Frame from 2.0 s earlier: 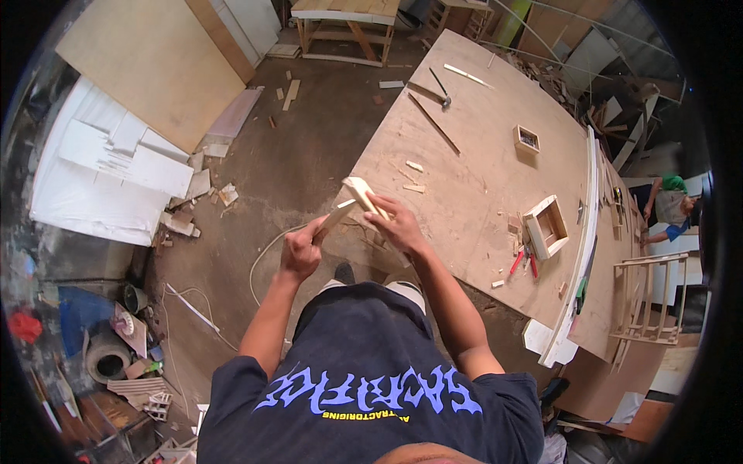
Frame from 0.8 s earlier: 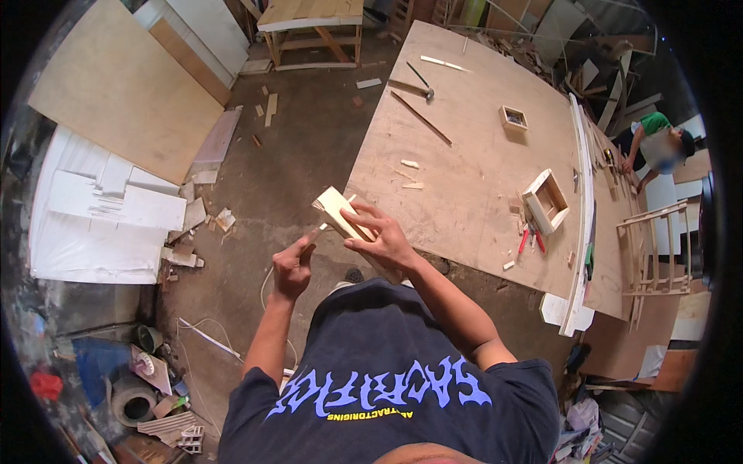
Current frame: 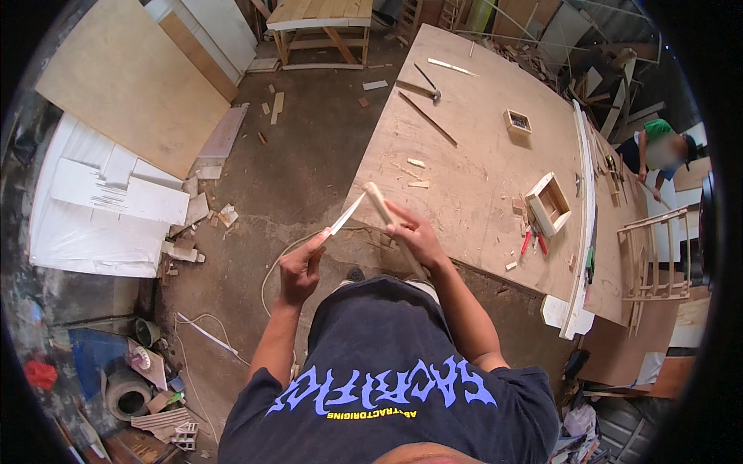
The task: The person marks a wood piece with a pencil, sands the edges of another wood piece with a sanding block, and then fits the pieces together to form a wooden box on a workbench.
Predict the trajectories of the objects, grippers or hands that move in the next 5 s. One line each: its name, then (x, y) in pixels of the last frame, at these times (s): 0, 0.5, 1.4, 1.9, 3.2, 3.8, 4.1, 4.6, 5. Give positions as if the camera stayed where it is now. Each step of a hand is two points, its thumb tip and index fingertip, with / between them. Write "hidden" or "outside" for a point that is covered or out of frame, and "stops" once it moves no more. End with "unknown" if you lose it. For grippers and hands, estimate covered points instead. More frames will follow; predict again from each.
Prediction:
thin plywood panel with one white face: (344, 218) (348, 245) (363, 252) (403, 256) (464, 248) (445, 239) (419, 231) (373, 216) (350, 213)
wooden sanding block: (389, 220) (385, 226) (392, 249) (442, 253) (479, 242) (473, 216) (445, 207) (405, 206) (379, 213)
left hand: (323, 248)/(326, 232) (336, 265)/(340, 250) (355, 266)/(365, 254) (388, 267)/(399, 255) (452, 268)/(457, 253) (437, 249)/(432, 237) (415, 239)/(408, 226) (362, 233)/(362, 215) (333, 230)/(340, 216)
right hand: (386, 228)/(385, 206) (382, 247)/(380, 216) (393, 257)/(387, 231) (441, 263)/(429, 238) (484, 257)/(477, 227) (462, 227)/(467, 201) (437, 223)/(441, 194) (397, 208)/(400, 188) (381, 223)/(381, 196)

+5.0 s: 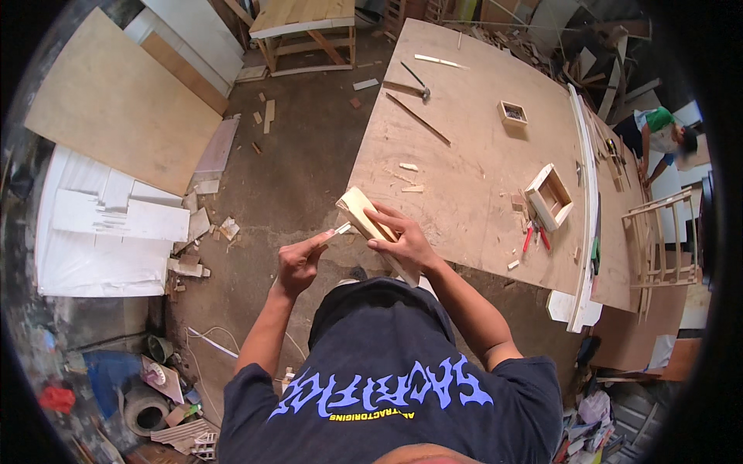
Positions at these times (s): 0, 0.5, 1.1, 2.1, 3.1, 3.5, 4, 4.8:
thin plywood panel with one white face: (341, 230) (341, 226) (336, 238) (353, 242) (424, 260) (440, 291) (462, 267) (442, 312)
wooden sanding block: (371, 226) (380, 219) (371, 227) (388, 223) (477, 249) (476, 255) (467, 302) (480, 280)
left hand: (326, 247)/(331, 234) (313, 247)/(317, 232) (316, 255)/(324, 241) (334, 258)/(341, 245) (400, 277)/(390, 263) (429, 306)/(420, 292) (440, 314)/(435, 301) (440, 327)/(456, 314)
right hand: (374, 236)/(373, 208) (367, 224)/(370, 201) (358, 230)/(362, 210) (379, 240)/(381, 216) (483, 243)/(474, 223) (468, 274)/(470, 238) (474, 324)/(465, 283) (480, 294)/(461, 270)

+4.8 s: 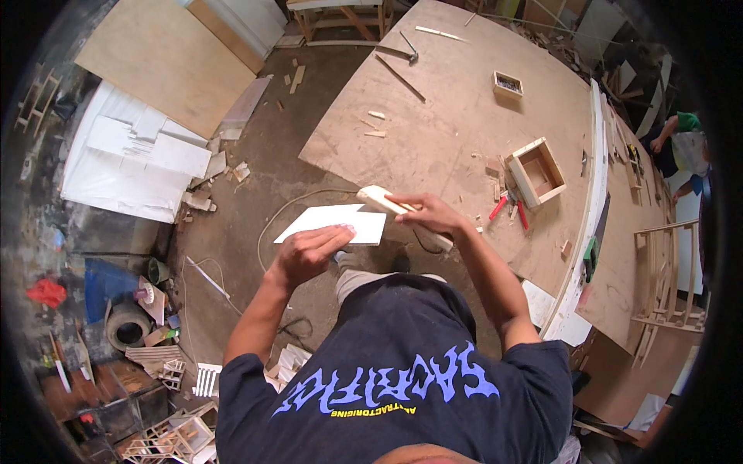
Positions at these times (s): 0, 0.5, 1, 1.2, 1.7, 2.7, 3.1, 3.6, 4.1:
thin plywood panel with one white face: (333, 223) (317, 225) (324, 218) (334, 205) (346, 183) (367, 172) (376, 169) (410, 174) (415, 189)
wooden sanding block: (401, 215) (385, 240) (420, 201) (414, 209) (394, 199) (344, 222) (368, 202) (431, 221) (439, 210)
left hand: (331, 240)/(348, 230) (326, 253)/(339, 245) (320, 246)/(332, 237) (317, 233)/(323, 219) (332, 192)/(331, 176) (342, 210)/(358, 181) (352, 194)/(363, 175) (389, 180)/(396, 173) (415, 199)/(423, 191)
right hand: (394, 226)/(384, 202) (391, 246)/(371, 219) (416, 196)/(415, 178) (416, 202)/(407, 191) (392, 196)/(398, 177) (371, 186)/(374, 176) (372, 194)/(388, 184) (438, 220)/(440, 205) (439, 216)/(448, 197)

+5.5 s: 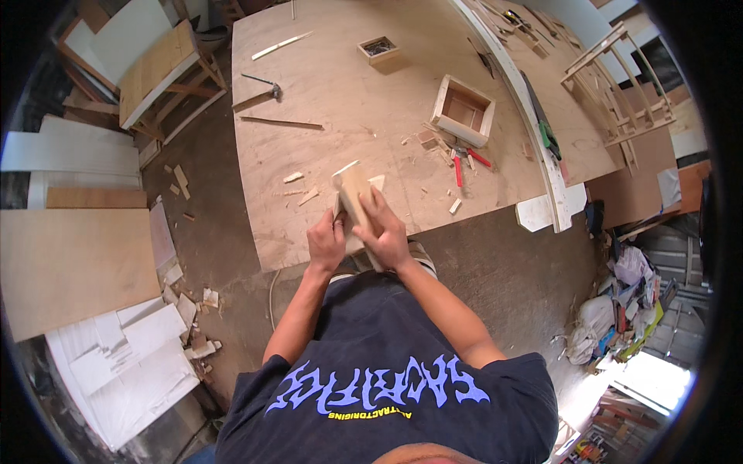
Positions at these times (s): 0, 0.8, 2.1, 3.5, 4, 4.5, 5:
thin plywood panel with one white face: (354, 206) (339, 216) (310, 235) (309, 247) (311, 250) (299, 242) (304, 233)
wooden sanding block: (362, 206) (362, 199) (362, 232) (354, 261) (369, 240) (324, 247) (343, 221)
left hand: (342, 214)/(341, 213) (326, 214)/(323, 210) (297, 240)/(298, 234) (311, 267)/(320, 254) (309, 265)/(317, 253) (296, 253)/(297, 242) (297, 247)/(295, 239)
right hand: (360, 224)/(370, 191) (351, 204)/(363, 180) (360, 240)/(351, 218) (368, 285)/(354, 253) (364, 264)/(362, 234) (329, 265)/(328, 229) (329, 242)/(334, 210)

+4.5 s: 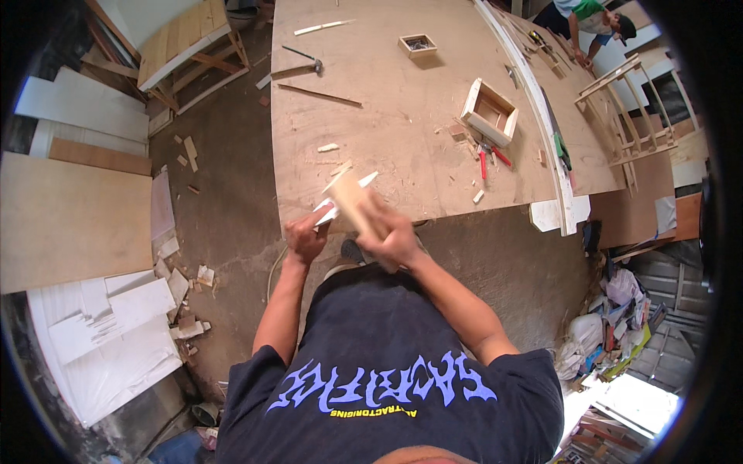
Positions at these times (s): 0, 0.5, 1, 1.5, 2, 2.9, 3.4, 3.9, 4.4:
thin plywood panel with one white face: (332, 209) (340, 199) (333, 210) (337, 188) (350, 182) (446, 175) (427, 189) (448, 186) (427, 177)
wooden sanding block: (361, 215) (382, 192) (342, 201) (405, 180) (385, 159) (476, 155) (463, 182) (473, 175) (472, 170)
left hand: (327, 220)/(330, 209) (330, 213)/(330, 204) (322, 209)/(321, 204) (316, 196)/(310, 193) (344, 184)/(336, 183) (433, 188)/(427, 183) (430, 197)/(433, 189) (440, 195)/(444, 189) (417, 208)/(424, 200)
right hand: (364, 233)/(367, 197) (366, 211)/(374, 181) (349, 219)/(349, 185) (402, 177)/(408, 159) (374, 193)/(388, 153) (465, 164)/(467, 137) (474, 206)/(458, 173) (477, 192)/(466, 162) (474, 176)/(468, 154)

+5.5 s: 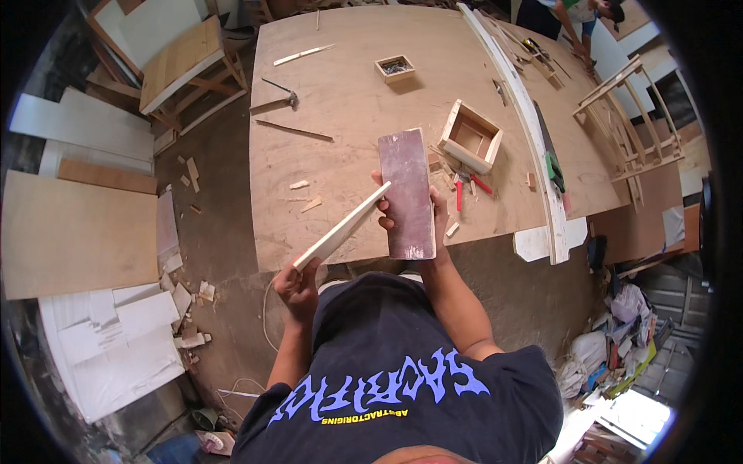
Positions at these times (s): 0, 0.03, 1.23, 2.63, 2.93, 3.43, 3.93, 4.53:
thin plywood panel with one white face: (342, 229) (337, 227) (252, 204) (254, 200) (258, 202) (283, 212) (346, 221) (383, 246)
wooden sanding block: (407, 194) (404, 193) (336, 216) (305, 233) (313, 233) (377, 204) (420, 201) (429, 222)
left hand: (313, 259)/(310, 253) (309, 259)/(306, 253) (268, 237)/(275, 233) (267, 219)/(262, 227) (272, 220)/(268, 230) (298, 240)/(298, 252) (361, 267)/(373, 277) (424, 282)/(427, 283)
right hand: (436, 184)/(389, 171) (436, 182)/(387, 170) (331, 240)/(337, 203) (314, 263)/(306, 223) (327, 265)/(314, 225) (373, 223)/(373, 191) (428, 198)/(414, 179) (427, 235)/(397, 237)

